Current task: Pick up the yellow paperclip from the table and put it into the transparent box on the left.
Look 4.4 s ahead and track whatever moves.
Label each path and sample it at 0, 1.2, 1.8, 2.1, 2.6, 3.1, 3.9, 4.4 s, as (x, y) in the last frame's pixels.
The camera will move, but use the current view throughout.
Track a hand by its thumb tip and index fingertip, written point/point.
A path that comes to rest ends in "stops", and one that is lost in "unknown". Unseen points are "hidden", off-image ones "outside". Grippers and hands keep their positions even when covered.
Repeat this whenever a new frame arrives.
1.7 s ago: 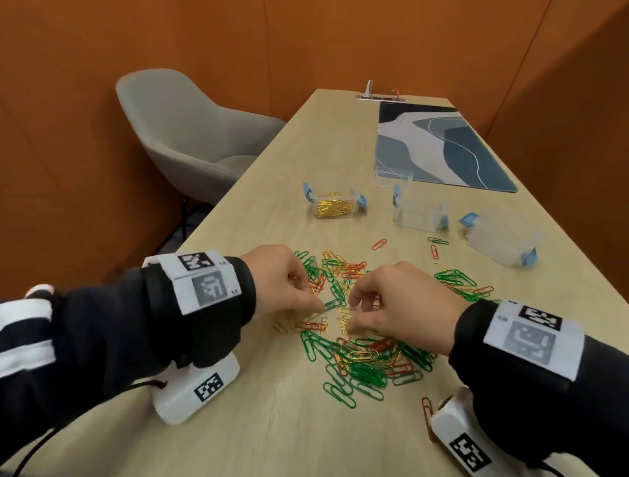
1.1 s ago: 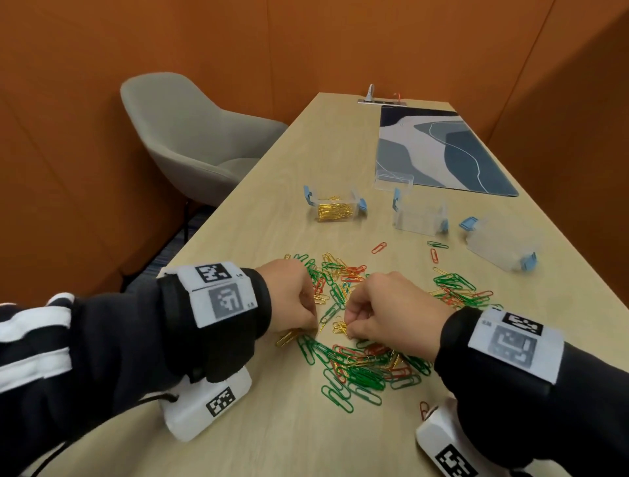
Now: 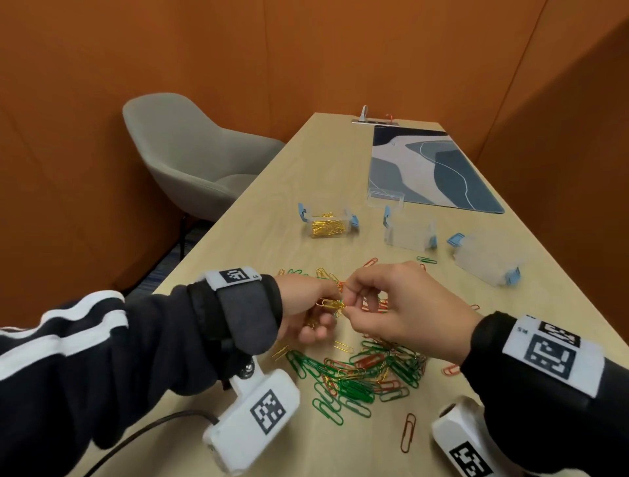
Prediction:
left hand: (339, 299)/(338, 312) (299, 316)/(302, 304) (308, 277)/(322, 283) (313, 288)/(327, 296) (333, 289)/(343, 276) (340, 293)/(338, 281) (316, 251)/(328, 266) (323, 281)/(321, 285)
right hand: (342, 312)/(346, 314) (372, 321)/(361, 324) (359, 301)/(347, 306) (362, 300)/(352, 299) (371, 305)/(338, 272) (368, 290)/(347, 285) (359, 290)/(358, 288) (372, 276)/(368, 280)

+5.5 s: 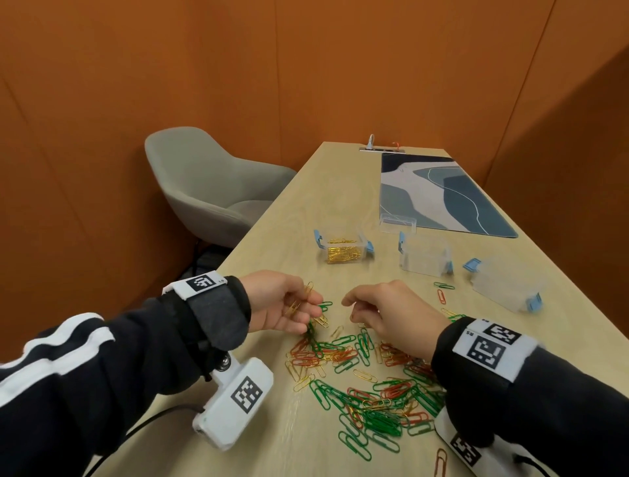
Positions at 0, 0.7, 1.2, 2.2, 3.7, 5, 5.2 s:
bunch of yellow paperclips: (296, 305) hidden hidden (316, 325) hidden (332, 310) (344, 310)
left hand: (306, 293)/(321, 304) (294, 309)/(303, 296) (279, 325)/(288, 304) (323, 305)/(334, 320) (299, 310)/(296, 307) (330, 290)/(347, 317) (345, 291)/(364, 316)
right hand: (356, 304)/(339, 299) (373, 316)/(363, 316) (370, 315)/(368, 313) (320, 309)/(320, 308) (339, 323)/(331, 313) (338, 295)/(332, 300) (363, 297)/(360, 301)

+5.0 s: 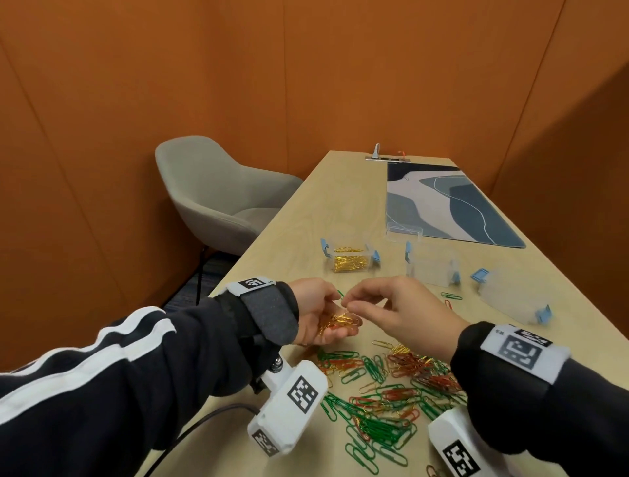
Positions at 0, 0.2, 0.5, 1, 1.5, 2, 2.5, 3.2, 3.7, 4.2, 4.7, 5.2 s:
bunch of yellow paperclips: (339, 320) (351, 320) (368, 334) (387, 338) hidden hidden hidden hidden hidden hidden hidden hidden
left hand: (337, 300)/(354, 326) (351, 300)/(371, 326) (380, 309)/(403, 343) (390, 312)/(413, 341) (378, 244)/(369, 264) (376, 222)/(367, 231) (310, 320)/(308, 311) (327, 348)/(328, 343) (308, 336)/(308, 331) (321, 326)/(319, 323) (329, 377)/(335, 338) (327, 374)/(333, 363)
right hand: (345, 305)/(339, 310) (370, 307)/(367, 311) (375, 340)/(370, 334) (403, 329)/(391, 328) (445, 364)/(433, 372) (450, 395)/(434, 358) (397, 346)/(381, 337) (345, 362)/(340, 345) (351, 355)/(347, 358) (377, 323)/(368, 318) (336, 367)/(326, 338) (339, 366)/(322, 340)

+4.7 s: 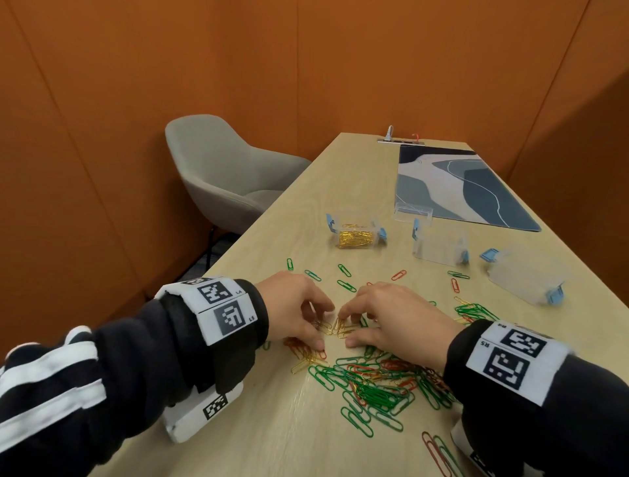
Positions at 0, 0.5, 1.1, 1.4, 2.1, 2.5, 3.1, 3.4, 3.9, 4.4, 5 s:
left hand: (328, 345)/(337, 309) (326, 342)/(334, 332) (327, 312)/(321, 318) (330, 313)/(333, 302) (319, 333)/(319, 326) (327, 301)/(325, 293) (302, 293)/(295, 313) (293, 320)/(288, 312) (286, 323)/(286, 315) (286, 298)/(285, 297) (287, 289)/(285, 285)
right hand: (335, 335)/(327, 308) (339, 335)/(324, 310) (346, 332)/(352, 333) (346, 329)/(353, 329) (344, 324)/(346, 322) (346, 296)/(344, 296) (319, 322)/(315, 311) (321, 348)/(315, 332) (322, 344)/(314, 329) (326, 344)/(329, 351) (328, 335)/(331, 344)

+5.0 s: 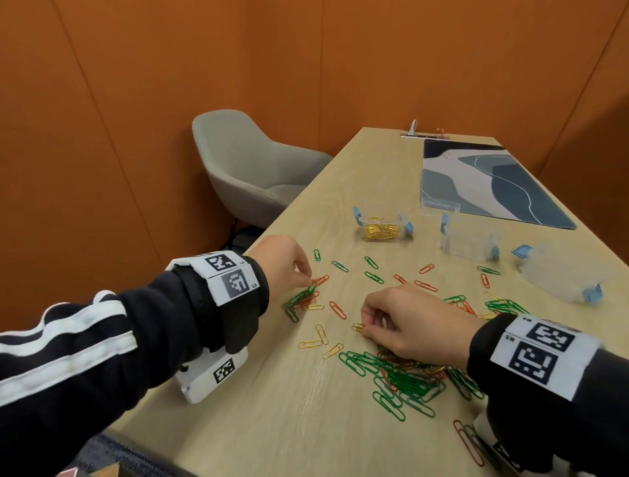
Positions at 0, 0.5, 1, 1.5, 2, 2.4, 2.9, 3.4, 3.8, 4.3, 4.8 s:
bunch of yellow paperclips: (359, 328) (347, 327) (325, 337) (325, 342) (320, 345) (327, 338) (370, 303) hidden hidden hidden hidden
left hand: (317, 277)/(315, 274) (323, 319)/(330, 312) (308, 322)/(310, 312) (316, 314)/(316, 288) (324, 341)/(322, 332) (324, 343)/(316, 340) (375, 287)/(389, 298) (394, 198)/(399, 204) (410, 194)/(404, 202) (384, 342)/(390, 331) (404, 287)/(411, 294)
right hand: (359, 323)/(361, 331) (350, 323)/(351, 329) (328, 334)/(315, 323) (326, 335)/(317, 327) (318, 343)/(319, 342) (329, 335)/(338, 344) (370, 271)/(375, 280) (483, 332)/(487, 317) (558, 412)/(536, 352) (461, 347)/(452, 326) (434, 309)/(430, 311)

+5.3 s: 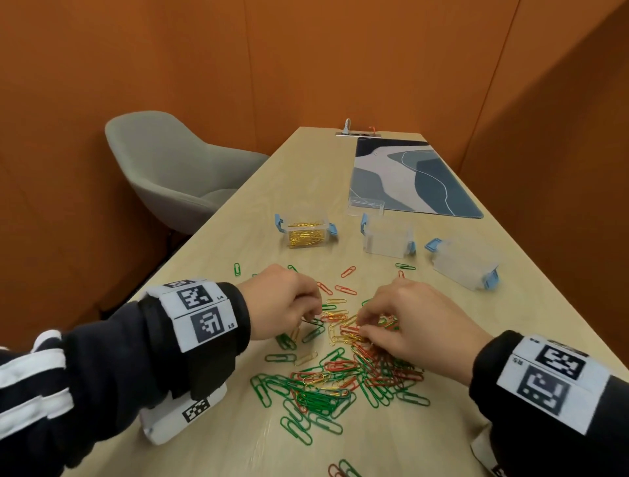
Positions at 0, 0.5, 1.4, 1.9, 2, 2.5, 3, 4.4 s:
bunch of yellow paperclips: hidden hidden hidden hidden hidden hidden (348, 335) (326, 302)
left hand: (317, 297)/(324, 311) (337, 329)/(349, 317) (336, 284)/(320, 294) (340, 317)/(334, 309) (338, 311)/(333, 306) (337, 302)/(334, 286) (350, 332)/(356, 309) (343, 276)/(348, 296)
right hand: (353, 324)/(349, 322) (347, 326)/(338, 303) (363, 303)/(351, 302) (360, 304)/(352, 306) (356, 305)/(353, 306) (372, 289)/(353, 290) (341, 345)/(343, 328) (350, 276)/(336, 268)

